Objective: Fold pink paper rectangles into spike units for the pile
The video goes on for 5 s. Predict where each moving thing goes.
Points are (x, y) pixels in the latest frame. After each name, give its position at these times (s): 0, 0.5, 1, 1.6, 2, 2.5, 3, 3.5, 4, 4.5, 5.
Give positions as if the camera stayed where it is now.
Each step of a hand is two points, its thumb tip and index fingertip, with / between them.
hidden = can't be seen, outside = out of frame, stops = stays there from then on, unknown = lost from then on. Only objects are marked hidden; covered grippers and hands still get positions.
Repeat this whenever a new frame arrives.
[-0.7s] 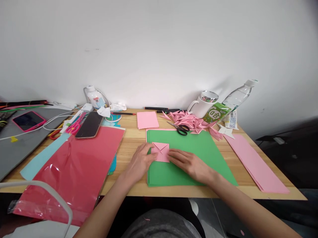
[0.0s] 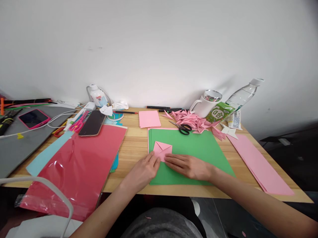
left hand: (152, 165)/(160, 160) (153, 165)/(157, 165) (153, 163)/(158, 165) (155, 167)/(160, 166) (154, 166)/(161, 164) (159, 157)/(159, 162) (156, 157)/(158, 163) (158, 157)/(162, 162) (154, 160)/(160, 155) (155, 158)/(154, 165) (154, 157)/(154, 164)
right hand: (176, 168)/(166, 164) (177, 169)/(166, 164) (175, 168)/(165, 165) (170, 156)/(171, 161) (169, 154)/(169, 157) (170, 154)/(170, 157) (169, 153)/(169, 156) (168, 153)/(167, 155) (167, 164)/(159, 160) (166, 164)/(159, 160) (167, 162)/(158, 158)

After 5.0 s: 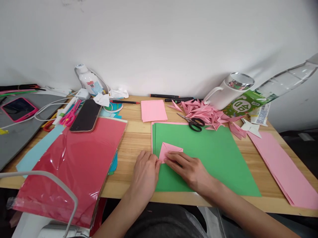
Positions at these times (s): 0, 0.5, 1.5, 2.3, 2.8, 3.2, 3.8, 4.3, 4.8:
folded pink origami paper: (170, 153) (170, 153) (170, 154) (173, 163) (172, 166) stops
left hand: (158, 159)/(158, 167) (164, 178)/(170, 171) (175, 170)/(171, 168) (171, 174)/(166, 161) (172, 174)/(168, 160) (172, 173)/(168, 161) (172, 173)/(168, 160) (173, 174)/(170, 163) (167, 173)/(170, 166)
right hand: (174, 167)/(163, 162) (173, 168)/(164, 163) (186, 165)/(177, 165) (178, 153)/(174, 143) (177, 157)/(170, 157) (177, 167)/(167, 162) (181, 173)/(170, 163) (182, 173)/(171, 160) (184, 174)/(173, 163)

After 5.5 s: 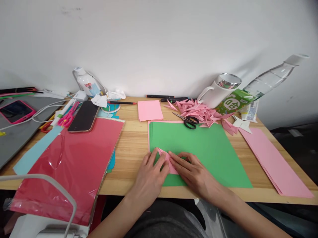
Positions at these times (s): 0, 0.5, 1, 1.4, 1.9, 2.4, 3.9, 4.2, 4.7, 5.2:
folded pink origami paper: (168, 163) (169, 163) (169, 163) (170, 162) (172, 164) (162, 148) (160, 143) (159, 143) (160, 145) (161, 145)
left hand: (163, 169)/(168, 162) (164, 169)/(170, 162) (162, 169)/(166, 164) (166, 169)/(171, 156) (166, 167)/(169, 157) (164, 151)/(158, 144) (169, 137)/(168, 143) (167, 137)/(166, 144) (170, 137)/(168, 146) (170, 138)/(168, 145)
right hand: (180, 170)/(168, 161) (180, 170)/(168, 160) (180, 170)/(170, 161) (181, 168)/(171, 163) (182, 164)/(174, 154) (163, 153)/(169, 155) (168, 127)/(162, 127) (165, 126)/(162, 129) (165, 132)/(164, 129) (166, 128)/(163, 127)

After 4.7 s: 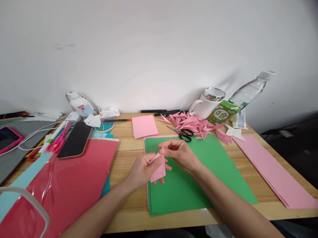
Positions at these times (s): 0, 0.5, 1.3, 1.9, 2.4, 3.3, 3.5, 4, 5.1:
folded pink origami paper: (158, 167) (158, 167) (157, 162) (159, 161) (157, 166) (153, 143) (154, 144) (152, 147) (163, 160)
left hand: (167, 158)/(166, 166) (167, 159)/(166, 165) (164, 153)/(163, 161) (162, 152)/(153, 164) (154, 148)/(148, 161) (155, 149)/(152, 146) (155, 147)/(154, 147) (156, 150)/(151, 149) (169, 162)/(164, 169)
right hand: (161, 153)/(160, 149) (162, 148)/(159, 145) (158, 149)/(161, 154) (157, 149)/(161, 155) (156, 155)/(160, 159) (158, 151)/(158, 146) (157, 152)/(160, 148) (156, 153)/(158, 148) (159, 148)/(160, 145)

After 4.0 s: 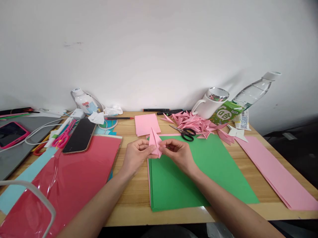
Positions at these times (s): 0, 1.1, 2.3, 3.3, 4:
folded pink origami paper: (155, 144) (166, 157) (156, 143) (156, 144) (166, 156)
left hand: (159, 147)/(154, 146) (172, 159)/(166, 166) (159, 143)/(158, 150) (161, 147)/(160, 151) (169, 160)/(162, 166)

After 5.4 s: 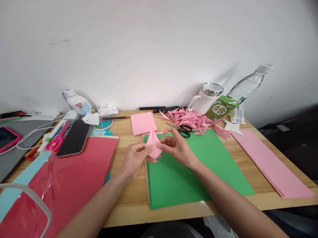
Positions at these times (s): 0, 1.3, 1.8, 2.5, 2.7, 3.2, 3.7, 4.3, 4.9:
folded pink origami paper: (154, 145) (151, 141) (152, 140) (153, 148) (154, 152) (156, 155) (154, 156) (153, 152) (160, 155)
left hand: (158, 147)/(156, 153) (153, 147)/(153, 145) (153, 146)/(157, 143) (154, 147)/(155, 147) (155, 148)/(155, 149) (154, 147)/(155, 152) (156, 147)/(153, 154) (158, 147)/(157, 152) (165, 156)/(156, 166)
right hand: (160, 145)/(161, 138) (156, 147)/(152, 145) (157, 145)/(153, 144) (157, 146)/(155, 146) (156, 147)/(155, 146) (158, 147)/(160, 143) (158, 146)/(157, 143) (157, 145)/(158, 144) (157, 142)/(161, 150)

